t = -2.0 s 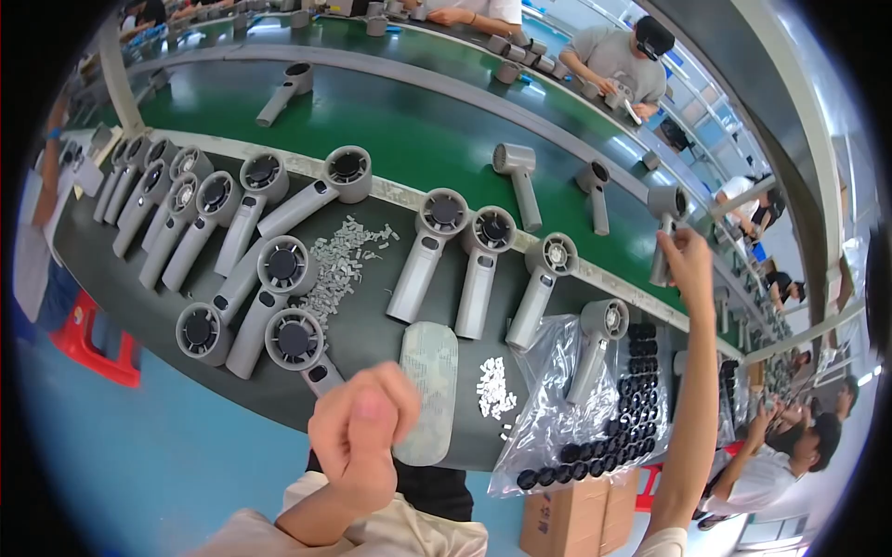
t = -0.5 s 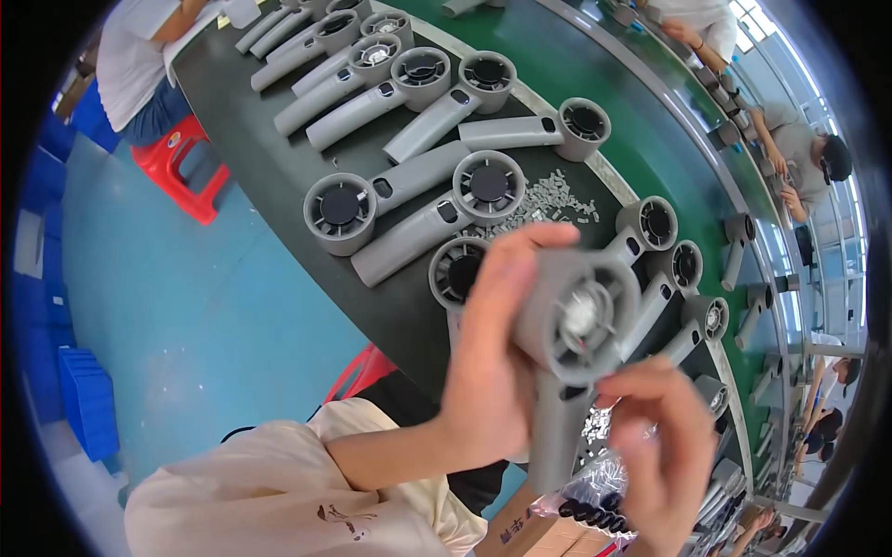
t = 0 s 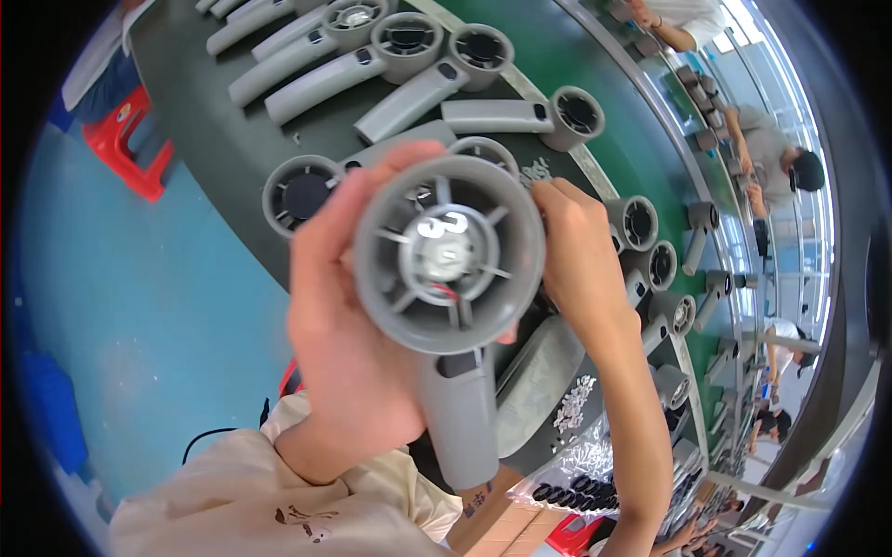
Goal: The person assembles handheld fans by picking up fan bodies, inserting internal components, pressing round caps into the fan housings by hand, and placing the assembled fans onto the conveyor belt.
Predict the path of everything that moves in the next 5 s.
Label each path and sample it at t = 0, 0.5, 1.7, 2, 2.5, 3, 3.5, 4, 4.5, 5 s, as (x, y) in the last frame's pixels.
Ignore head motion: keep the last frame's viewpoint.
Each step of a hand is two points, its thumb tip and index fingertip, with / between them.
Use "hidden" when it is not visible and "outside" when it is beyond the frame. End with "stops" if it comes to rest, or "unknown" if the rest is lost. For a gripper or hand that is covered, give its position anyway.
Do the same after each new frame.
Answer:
gray handheld fan body: (452, 299) (468, 300) (529, 357) (557, 400) (567, 413) (565, 429) (586, 446) (578, 444) (557, 418) (556, 432)
left hand: (331, 189)/(442, 134) (375, 177)/(469, 156) (470, 221)/(545, 216) (526, 274)/(582, 265) (559, 307)/(603, 295) (571, 329)/(616, 312) (600, 356)/(638, 331) (608, 393)/(622, 363) (561, 321)/(613, 322) (583, 349)/(622, 348)
right hand: (529, 225)/(530, 210) (543, 215)/(538, 204) (605, 439)/(610, 424) (590, 457)/(613, 452) (642, 490)/(667, 484) (581, 460)/(617, 447) (593, 477)/(627, 460) (590, 482)/(635, 478) (667, 466)/(669, 457) (571, 485)/(588, 476)

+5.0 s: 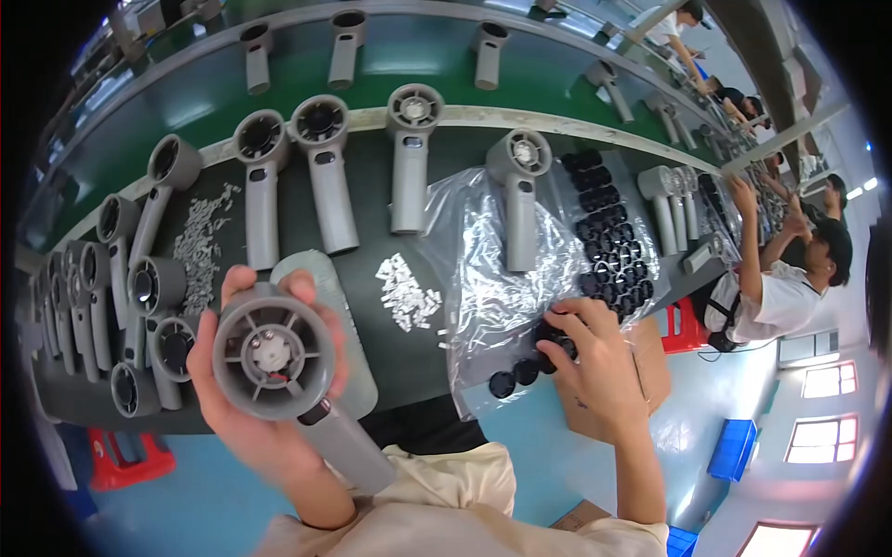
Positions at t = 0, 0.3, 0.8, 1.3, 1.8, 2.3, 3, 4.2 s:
gray handheld fan body: (293, 379) (295, 387) (329, 378) (238, 400) (238, 405) (238, 403) (263, 392) (352, 395)
round black cap: (551, 333) (569, 318) (549, 352) (409, 392) hidden hidden (331, 379) (399, 451)
left hand: (199, 316)/(244, 260) (201, 320)/(245, 268) (243, 311)/(298, 263) (184, 371)/(239, 287) (198, 396)/(236, 299) (211, 408)/(234, 302) (203, 346)/(254, 289) (376, 496)/(330, 379)
right hand: (551, 344)/(556, 321) (568, 339)/(580, 327) (504, 441)/(573, 315) (386, 461)/(356, 356) (342, 488)/(351, 344) (331, 481)/(343, 346) (291, 434)/(295, 344) (427, 468)/(432, 315)

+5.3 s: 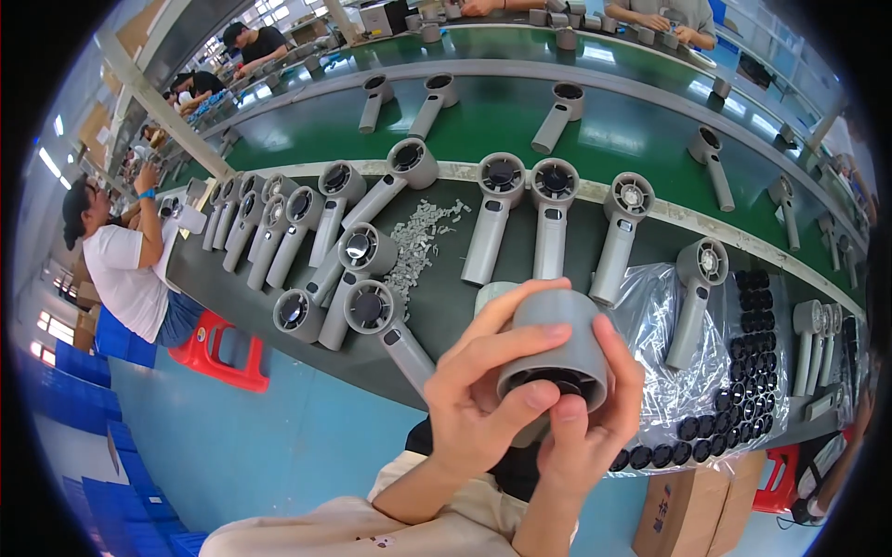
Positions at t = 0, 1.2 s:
gray handheld fan body: (553, 359) (628, 325)
left hand: (545, 416)/(551, 325) (603, 454)/(564, 317)
right hand: (560, 407)/(596, 322) (622, 429)/(636, 350)

